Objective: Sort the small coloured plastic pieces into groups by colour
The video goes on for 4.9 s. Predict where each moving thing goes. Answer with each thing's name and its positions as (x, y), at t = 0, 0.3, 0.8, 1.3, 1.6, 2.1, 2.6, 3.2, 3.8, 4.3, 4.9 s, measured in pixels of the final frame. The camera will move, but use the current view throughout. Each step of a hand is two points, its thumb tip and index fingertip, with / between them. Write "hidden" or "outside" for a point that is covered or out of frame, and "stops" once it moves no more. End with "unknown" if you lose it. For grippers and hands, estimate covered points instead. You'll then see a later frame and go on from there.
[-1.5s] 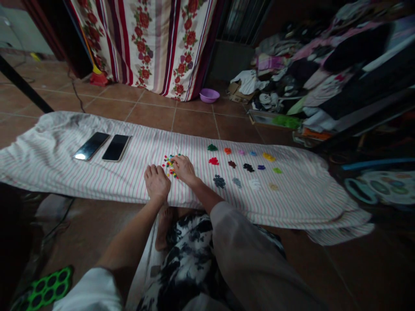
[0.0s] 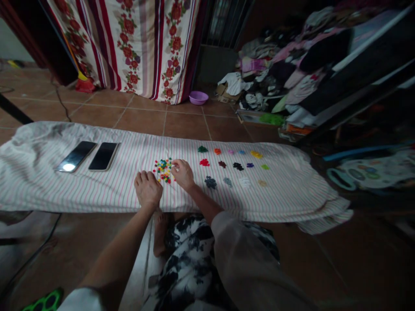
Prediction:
small white plastic piece: (172, 166) (202, 168) (251, 182) (250, 181) hidden hidden hidden hidden hidden hidden hidden
small white plastic piece: hidden hidden hidden hidden hidden hidden hidden hidden (197, 173) (252, 186) (250, 182)
right hand: (174, 169)/(171, 165) (203, 171)/(200, 168) (253, 184)/(250, 180) (254, 186)/(248, 181) (257, 186)/(253, 181) (208, 169)/(203, 166) (163, 162)/(159, 162) (162, 163)/(160, 163) (197, 173)/(198, 172) (255, 186)/(253, 186) (253, 186)/(248, 183)

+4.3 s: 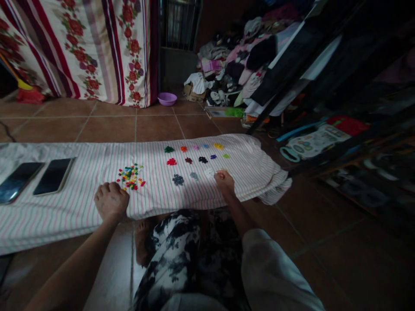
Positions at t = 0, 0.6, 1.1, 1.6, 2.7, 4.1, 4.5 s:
small light blue plastic piece: hidden hidden hidden hidden (133, 167) (137, 162) (141, 163)
right hand: (217, 175)/(216, 174) (216, 175)/(213, 173) (217, 170)/(215, 168) (148, 174)/(144, 175) (138, 166)/(134, 167) (136, 162)/(135, 162) (141, 162)/(144, 162)

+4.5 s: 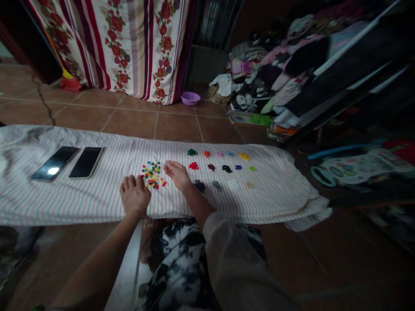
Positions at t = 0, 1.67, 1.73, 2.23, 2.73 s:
small light blue plastic piece: (165, 163) (234, 156) (234, 156) hidden hidden
right hand: (166, 162)/(168, 163) (235, 159)/(234, 155) (235, 159)/(234, 155) (195, 158)/(191, 156) (153, 165)/(151, 163)

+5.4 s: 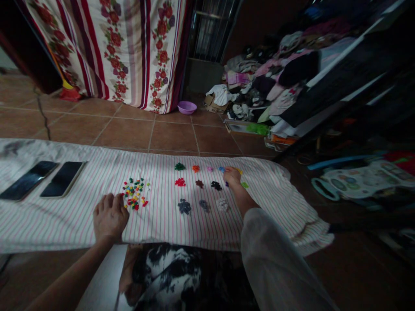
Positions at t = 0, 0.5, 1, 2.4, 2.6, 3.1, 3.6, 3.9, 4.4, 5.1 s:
small beige plastic piece: hidden hidden (148, 182) (246, 202) (242, 205) hidden hidden hidden hidden hidden

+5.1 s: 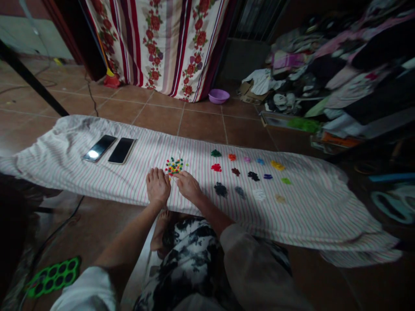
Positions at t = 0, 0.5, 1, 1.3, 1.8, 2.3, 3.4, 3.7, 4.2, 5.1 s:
small brown plastic piece: hidden hidden hidden hidden hidden (186, 165) (238, 166) (234, 169) hidden hidden
right hand: (179, 180)/(173, 177) (174, 182)/(168, 179) (168, 171)/(162, 170) (170, 167)/(168, 168) (172, 164)/(168, 163) (187, 167)/(184, 167) (239, 169)/(234, 164) (237, 171)/(230, 168) (240, 170)/(234, 163) (185, 178)/(182, 175)

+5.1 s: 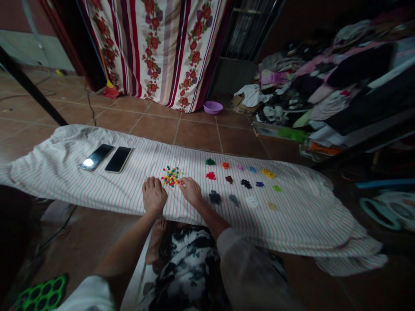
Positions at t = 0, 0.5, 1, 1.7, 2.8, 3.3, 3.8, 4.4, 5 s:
small red plastic piece: (180, 182) (183, 182) (187, 183) (215, 177) hidden hidden hidden hidden hidden
small orange plastic piece: hidden hidden hidden hidden hidden hidden (178, 178) (184, 175) (228, 163)
right hand: (181, 186)/(177, 183) (185, 184)/(181, 182) (188, 186)/(184, 182) (216, 182)/(212, 176) (207, 177)/(202, 174) (180, 181)/(175, 180) (178, 181)/(175, 180) (185, 178)/(184, 176) (230, 164)/(226, 164)

